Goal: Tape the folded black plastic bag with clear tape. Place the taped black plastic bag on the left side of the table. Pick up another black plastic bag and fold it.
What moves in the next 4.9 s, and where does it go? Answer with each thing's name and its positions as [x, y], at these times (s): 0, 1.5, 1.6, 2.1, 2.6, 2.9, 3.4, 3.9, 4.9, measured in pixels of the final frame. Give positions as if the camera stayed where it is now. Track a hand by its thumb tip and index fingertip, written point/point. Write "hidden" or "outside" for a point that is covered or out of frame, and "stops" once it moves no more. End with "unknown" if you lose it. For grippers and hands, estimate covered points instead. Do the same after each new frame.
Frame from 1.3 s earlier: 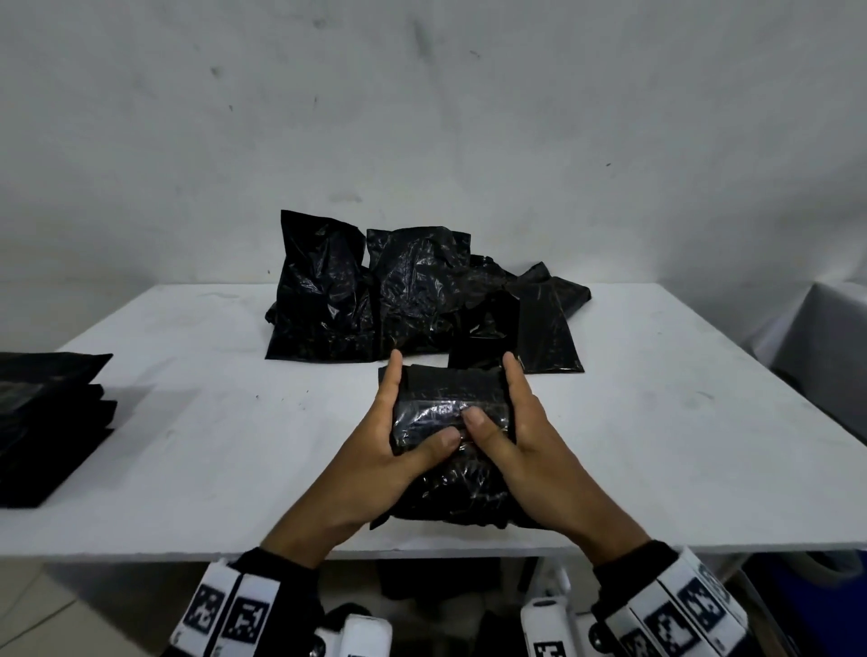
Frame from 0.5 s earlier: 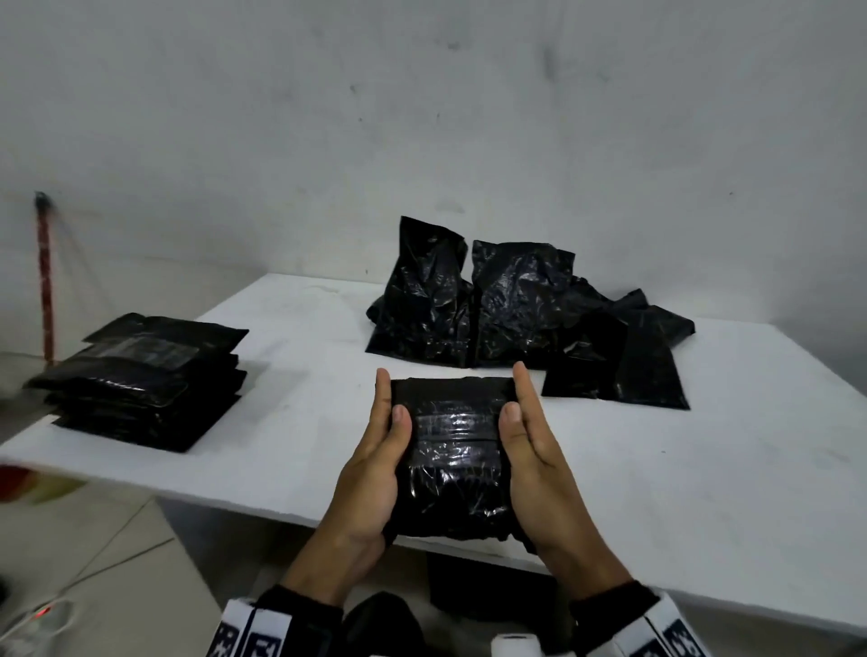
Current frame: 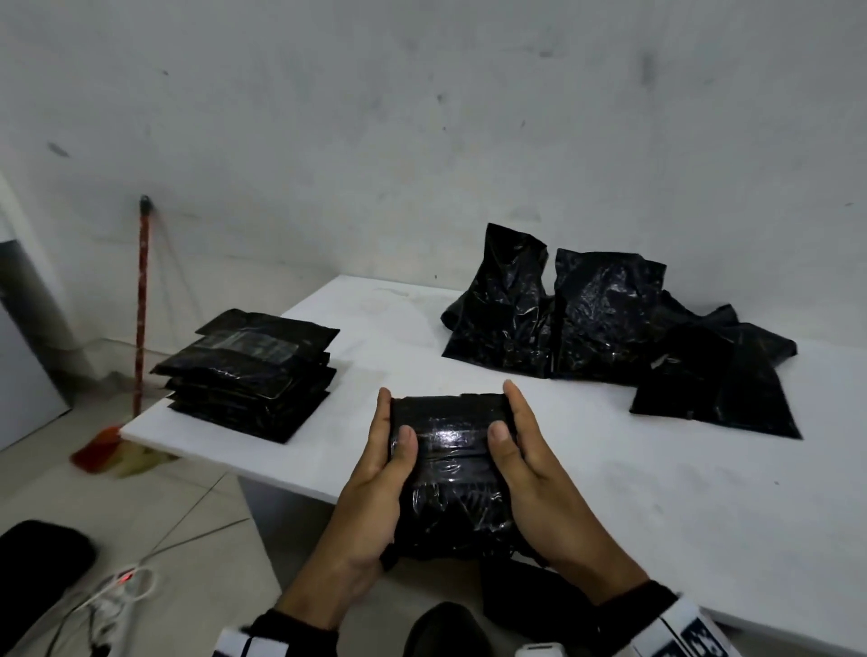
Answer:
small taped black plastic package: [452, 474] [386, 367] [386, 362] [384, 357] [391, 351] [394, 349] [405, 345] stops
black plastic bag: [504, 303] [504, 303] [504, 303] [504, 303] [504, 303] [504, 303] [504, 303] [506, 303] [586, 333]
left hand: [411, 424]/[389, 378] [375, 414]/[385, 367] [379, 411]/[383, 363] [381, 388]/[384, 348] [393, 378]/[386, 348] [392, 382]/[394, 363] [461, 318]/[454, 307] [479, 318]/[477, 305] [546, 361]/[545, 349]
right hand: [495, 424]/[507, 374] [391, 405]/[394, 363] [393, 400]/[393, 360] [386, 386]/[396, 351] [401, 365]/[424, 350] [409, 359]/[422, 353] [546, 329]/[542, 329] [530, 321]/[544, 297] [630, 358]/[624, 335]

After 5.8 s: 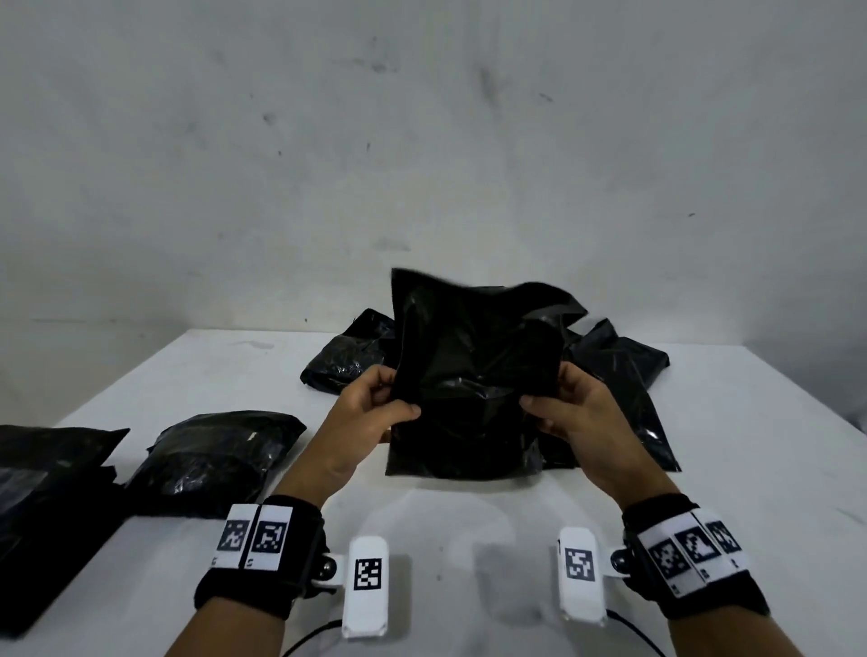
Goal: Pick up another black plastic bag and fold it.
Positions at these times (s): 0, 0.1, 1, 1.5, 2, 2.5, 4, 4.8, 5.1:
black plastic bag: [471, 379] [472, 388] [459, 379] [430, 394] [411, 388] [530, 425] [458, 393] [505, 381] [517, 361]
left hand: [414, 412]/[410, 392] [422, 408]/[423, 378] [415, 365]/[418, 340] [379, 380]/[388, 345] [362, 414]/[361, 363] [520, 329]/[502, 257] [450, 249]/[436, 247] [359, 286]/[336, 264] [403, 379]/[402, 375]
right hand: [523, 403]/[525, 382] [516, 405]/[520, 379] [550, 314]/[567, 302] [536, 333]/[535, 327] [491, 275]/[478, 280] [493, 280]/[464, 285] [587, 460]/[609, 445] [522, 271]/[535, 262] [576, 254]/[584, 249]

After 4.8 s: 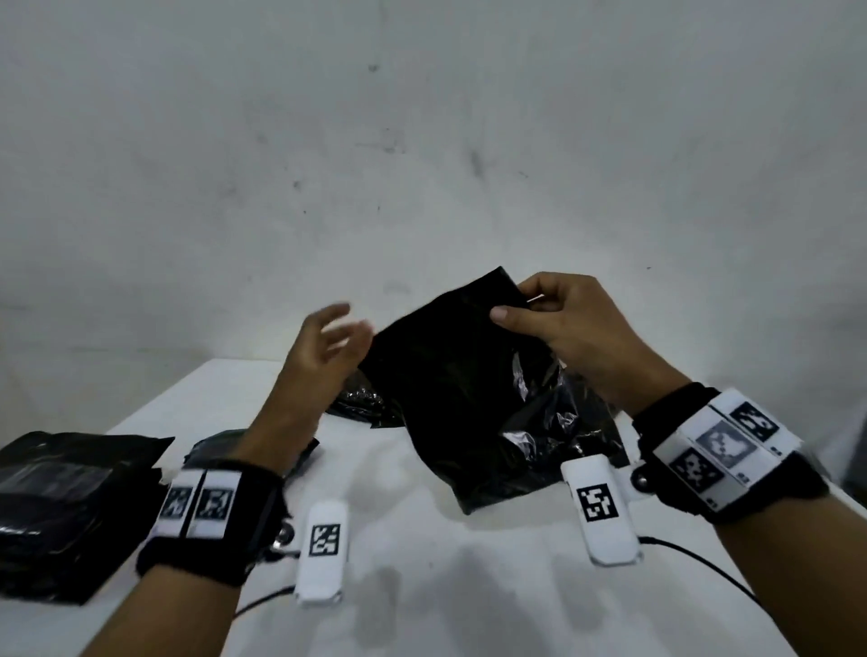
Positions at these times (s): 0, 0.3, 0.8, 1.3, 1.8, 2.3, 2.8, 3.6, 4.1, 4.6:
black plastic bag: [481, 393] [489, 379] [524, 419] [523, 423] [474, 461] [463, 459] [467, 459] [464, 477] [459, 473] [453, 480]
left hand: [379, 323]/[359, 307] [406, 392]/[405, 390] [371, 348]/[418, 366] [439, 394]/[446, 391] [401, 389]/[400, 396] [395, 379]/[400, 388] [437, 493]/[434, 458] [431, 490]/[435, 471] [445, 517]/[432, 462] [432, 510]/[434, 475]
right hand: [491, 314]/[501, 308] [528, 303]/[533, 301] [554, 343]/[561, 341] [571, 347]/[576, 345] [547, 394]/[558, 384] [512, 462]/[507, 433] [509, 459]/[504, 435] [493, 482]/[488, 453] [488, 480]/[483, 452] [486, 496]/[481, 447]

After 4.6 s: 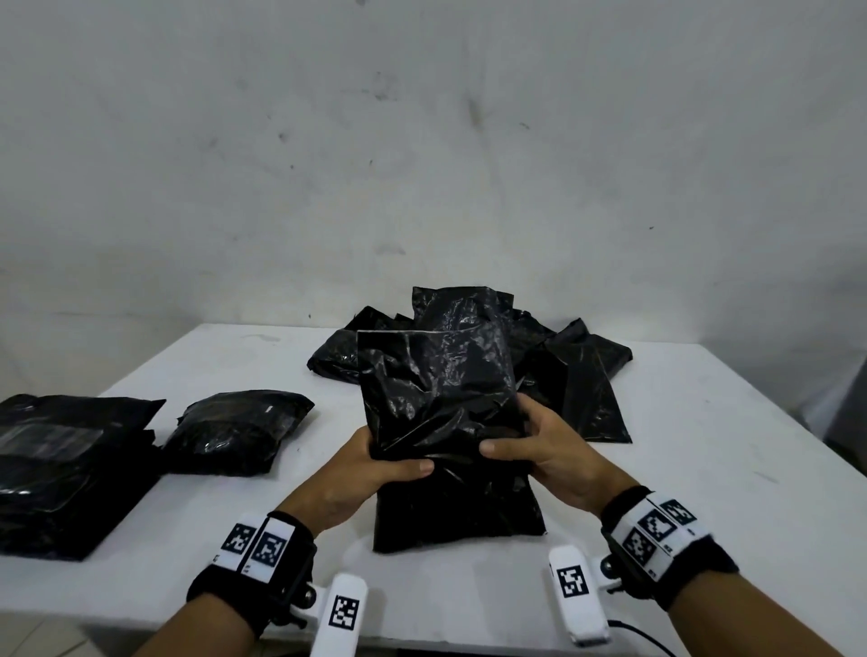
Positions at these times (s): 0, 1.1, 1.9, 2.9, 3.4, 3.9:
left hand: [429, 468]/[430, 435] [421, 485]/[419, 418] [426, 465]/[413, 407] [397, 449]/[395, 432] [386, 437]/[388, 422] [385, 437]/[374, 427]
right hand: [482, 454]/[477, 406] [482, 457]/[447, 459] [472, 488]/[449, 466] [495, 443]/[484, 429] [499, 443]/[489, 423] [502, 440]/[493, 415]

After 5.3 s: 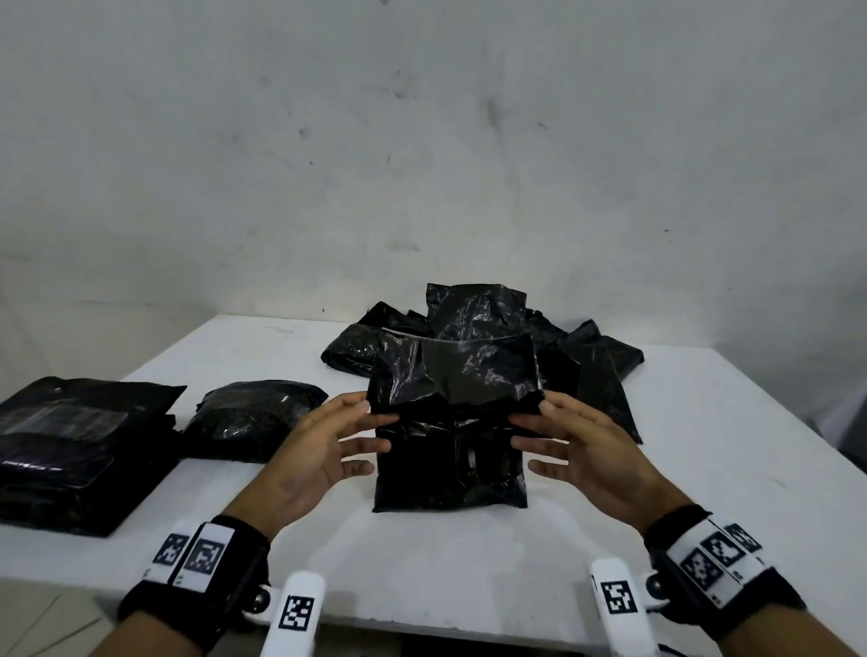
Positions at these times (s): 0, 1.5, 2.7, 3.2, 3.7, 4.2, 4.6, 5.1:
black plastic bag: [452, 423] [456, 438] [448, 440] [445, 448] [445, 448] [455, 434] [459, 436] [456, 495]
left hand: [367, 404]/[372, 405] [384, 399]/[389, 398] [410, 427]/[386, 386] [410, 463]/[408, 429] [401, 449]/[373, 390] [404, 444]/[397, 393] [403, 470]/[379, 396] [437, 481]/[467, 422]
right hand: [542, 405]/[528, 402] [525, 431]/[514, 393] [513, 455]/[510, 395] [507, 454]/[502, 424] [519, 438]/[504, 425] [508, 433]/[513, 401] [509, 422]/[512, 386] [488, 420]/[463, 383]

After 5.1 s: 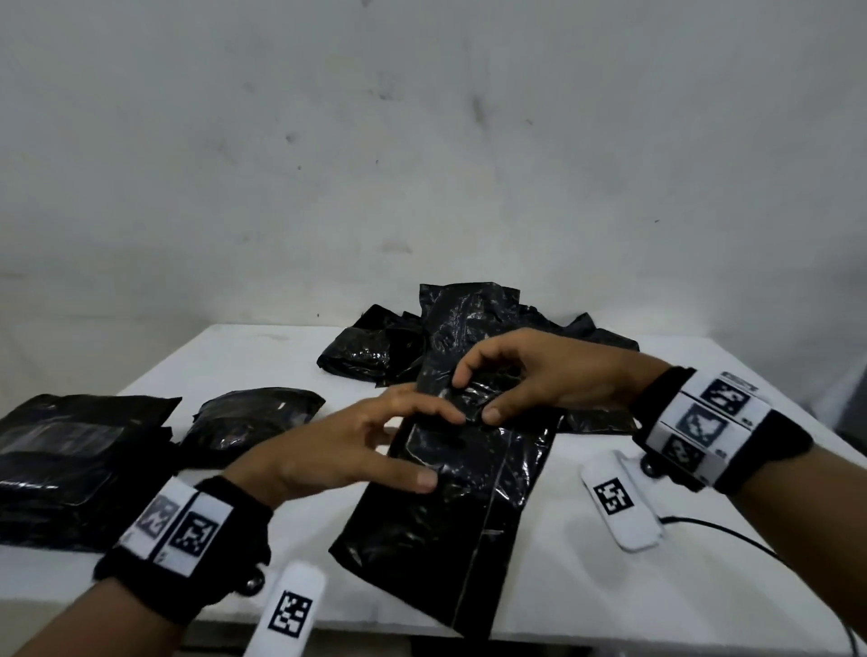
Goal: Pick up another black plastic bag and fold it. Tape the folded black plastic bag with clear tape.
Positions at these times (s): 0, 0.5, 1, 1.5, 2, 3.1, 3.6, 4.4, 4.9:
black plastic bag: [454, 494] [444, 489] [426, 440] [427, 464] [448, 480] [858, 655] [856, 632] [816, 609] [757, 567]
left hand: [434, 481]/[461, 421] [438, 499]/[456, 413] [432, 452]/[419, 368] [427, 482]/[430, 390] [447, 503]/[453, 406] outside/[835, 562] outside/[831, 547] outside/[793, 529] [773, 613]/[733, 487]
right hand: [483, 418]/[457, 383] [479, 409]/[456, 374] [462, 490]/[468, 423] [485, 425]/[474, 377] [494, 433]/[487, 374] outside outside outside outside

